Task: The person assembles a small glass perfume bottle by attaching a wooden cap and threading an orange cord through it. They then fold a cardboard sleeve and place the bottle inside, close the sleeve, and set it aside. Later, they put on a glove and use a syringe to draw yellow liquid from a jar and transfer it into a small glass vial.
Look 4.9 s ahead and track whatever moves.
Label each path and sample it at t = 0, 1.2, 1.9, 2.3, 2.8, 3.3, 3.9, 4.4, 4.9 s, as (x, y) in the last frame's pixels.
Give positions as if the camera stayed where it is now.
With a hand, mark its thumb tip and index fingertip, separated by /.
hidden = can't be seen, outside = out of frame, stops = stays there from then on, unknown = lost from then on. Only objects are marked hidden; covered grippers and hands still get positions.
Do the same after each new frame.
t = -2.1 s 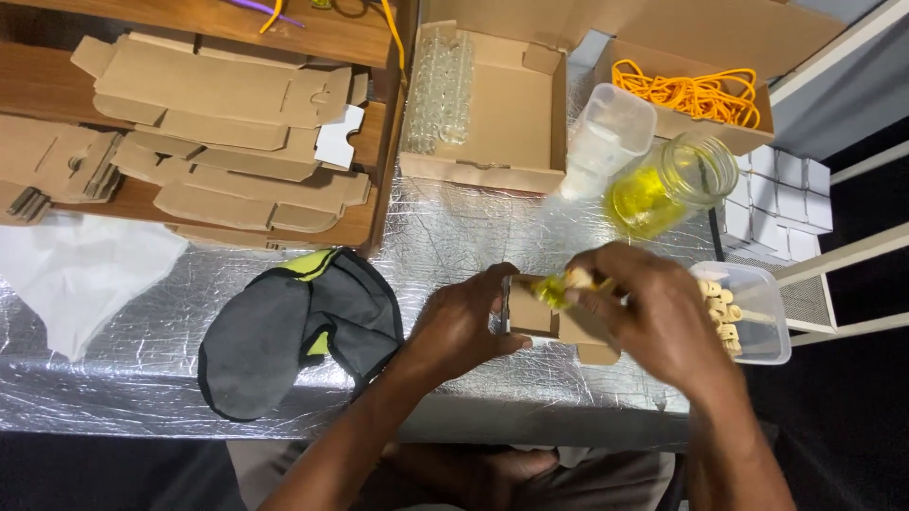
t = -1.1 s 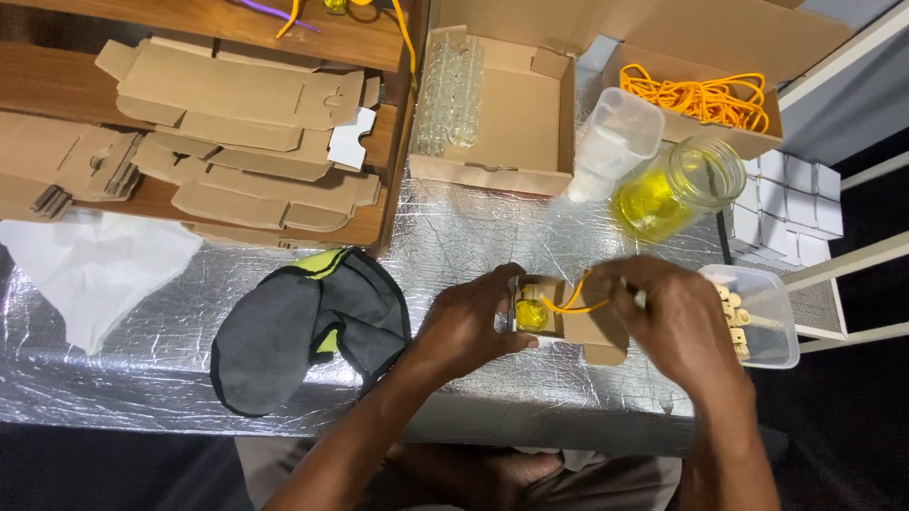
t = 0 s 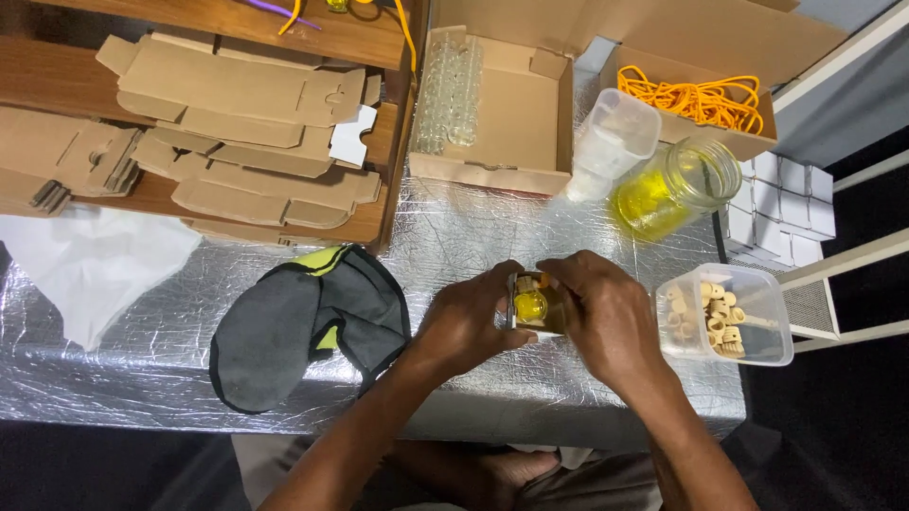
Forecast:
right hand: (555, 286)/(543, 280) (559, 344)/(565, 326) (547, 318)/(522, 319) (542, 319)/(510, 316) (587, 332)/(573, 315) (569, 319)/(562, 318) (557, 320)/(549, 322) (571, 302)/(572, 291) (594, 304)/(628, 258)

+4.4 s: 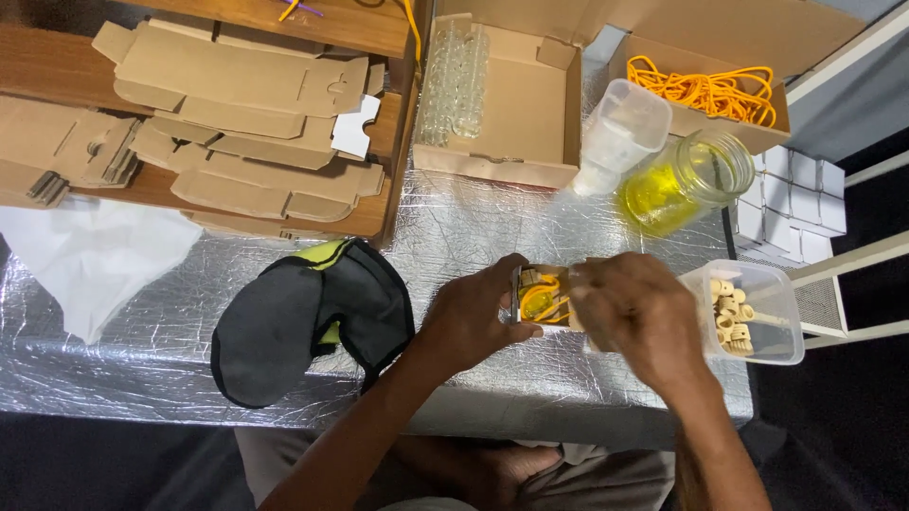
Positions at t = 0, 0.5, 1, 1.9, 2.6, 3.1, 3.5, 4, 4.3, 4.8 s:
small white cardboard box: (545, 297) (549, 296) (551, 295) (553, 296) (552, 293) (549, 292) (543, 294) (536, 299) (532, 288) (515, 289)
left hand: (536, 333)/(529, 267) (530, 327)/(523, 260) (529, 326)/(522, 259) (527, 328)/(523, 261) (527, 331)/(524, 262) (529, 329)/(525, 260) (530, 328)/(525, 262) (537, 335)/(524, 268) (549, 333)/(524, 247) (545, 326)/(528, 236)
right hand: (577, 298)/(577, 287) (600, 300)/(635, 254) (606, 295)/(654, 244) (557, 362)/(586, 238) (556, 337)/(577, 246) (547, 332)/(570, 249) (541, 334)/(559, 252) (532, 345)/(531, 258) (532, 337)/(550, 245) (518, 321)/(527, 248)

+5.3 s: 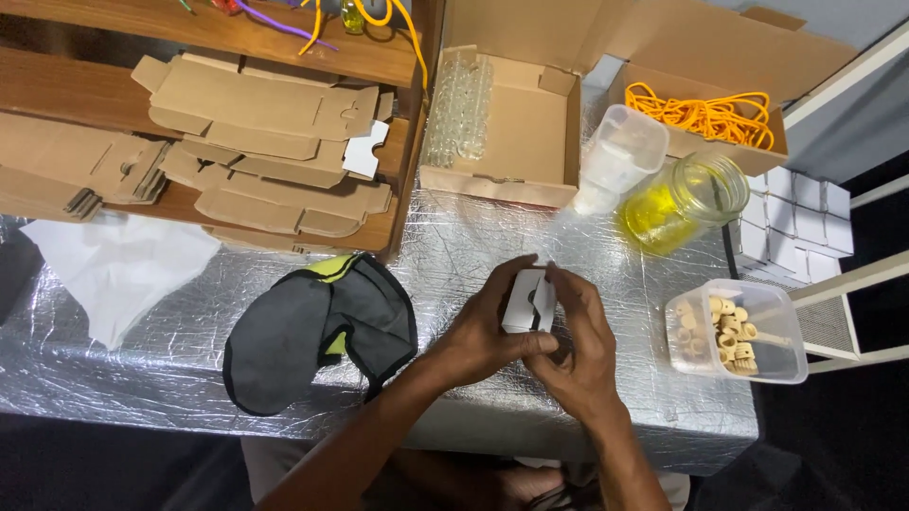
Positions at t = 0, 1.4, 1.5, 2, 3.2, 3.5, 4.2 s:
small white cardboard box: (530, 302) (523, 308) (532, 303) (531, 305) (697, 378) (900, 407) hidden
left hand: (552, 340)/(536, 256) (550, 341)/(544, 258) (549, 324)/(543, 257) (526, 301)/(533, 259) (658, 421)/(661, 356) (701, 458)/(738, 440) (670, 404)/(693, 393)
right hand: (528, 332)/(551, 272) (513, 342)/(533, 285) (515, 340)/(568, 265) (521, 328)/(548, 265) (724, 381)/(782, 367) outside (844, 286)/(839, 281)

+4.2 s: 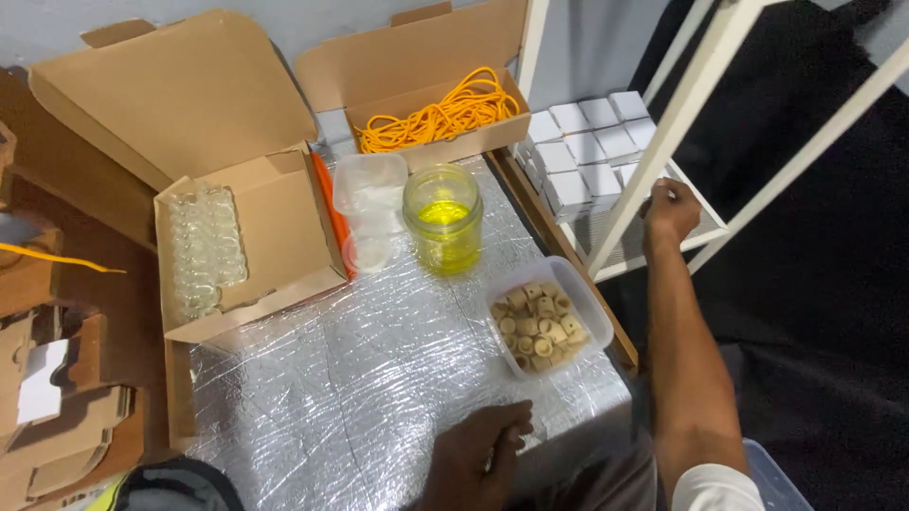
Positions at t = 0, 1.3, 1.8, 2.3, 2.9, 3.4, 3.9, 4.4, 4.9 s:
gray and lime green cloth: (168, 490) (168, 490) (168, 490) (168, 490) outside (265, 472) (255, 501) (287, 427) (306, 418)
small empty clear glass bottle: hidden hidden hidden hidden hidden (220, 265) (210, 263) (231, 316) (276, 333)
left hand: (511, 431)/(526, 407) (327, 472)/(360, 421) (216, 422)/(231, 396) (204, 377)/(225, 354) outside (320, 442)/(270, 378) (247, 388)/(266, 389) (207, 337)/(258, 344) (232, 337)/(261, 332)
right hand: (661, 184)/(656, 182) (530, 306)/(509, 294) (339, 359)/(337, 354) (251, 293)/(240, 275) (234, 280)/(236, 264) (224, 276)/(217, 259) (214, 269)/(218, 254) (250, 320)/(219, 303) (282, 332)/(258, 314)

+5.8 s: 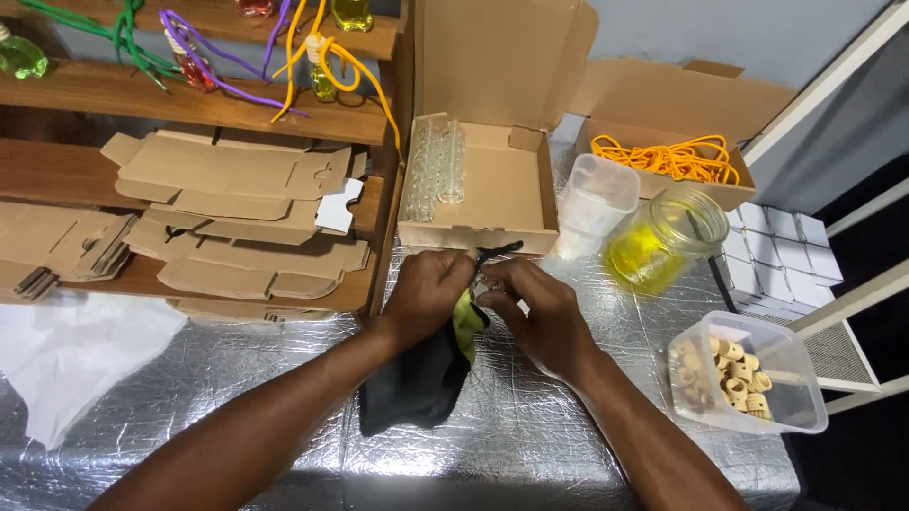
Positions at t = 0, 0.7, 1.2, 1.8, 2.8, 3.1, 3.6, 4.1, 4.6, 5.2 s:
gray and lime green cloth: (423, 362) (448, 376) (452, 362) (463, 368) (465, 386) (466, 402) (469, 388) stops
small empty clear glass bottle: (487, 281) (491, 265) (470, 253) (480, 273) (486, 295) (488, 301) (490, 290) stops
left hand: (473, 255)/(462, 288) (502, 273)/(504, 250) (487, 254)/(483, 238) (495, 283)/(499, 259) (501, 302)/(501, 296) (501, 271)/(489, 311) (501, 291)/(505, 279) (507, 288)/(508, 268) (501, 282)/(504, 262) (499, 273)/(505, 271)
right hand: (483, 289)/(482, 274) (508, 266)/(515, 249) (530, 258)/(528, 264) (506, 261)/(518, 263) (537, 258)/(539, 301) (528, 254)/(545, 307) (537, 252)/(534, 301) (542, 246)/(546, 296) (540, 246)/(542, 298) (540, 248)/(539, 300)

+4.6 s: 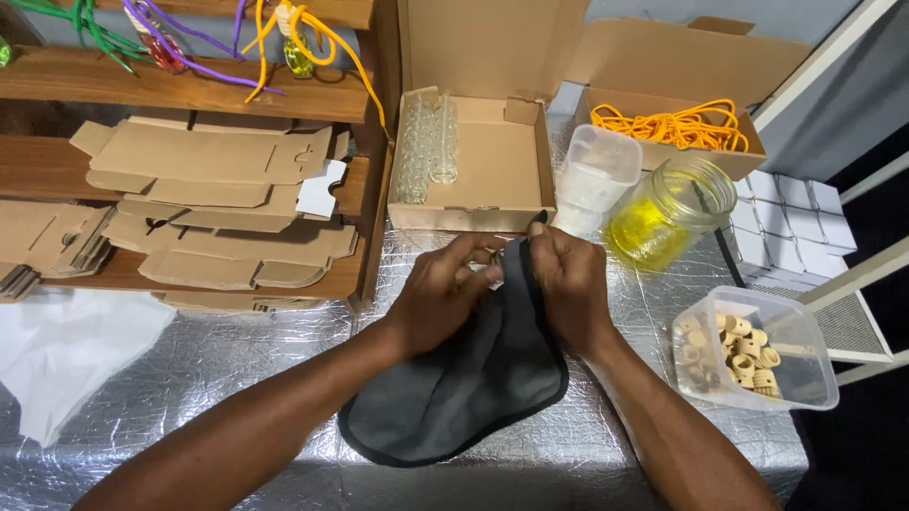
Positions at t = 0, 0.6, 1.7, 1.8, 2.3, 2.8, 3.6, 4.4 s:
left hand: (499, 269)/(501, 247) (496, 260)/(503, 257) (489, 255)/(495, 298) (493, 255)/(499, 282) (488, 254)/(493, 295) (494, 267)/(494, 273) (491, 260)/(497, 275) (494, 256)/(499, 266)

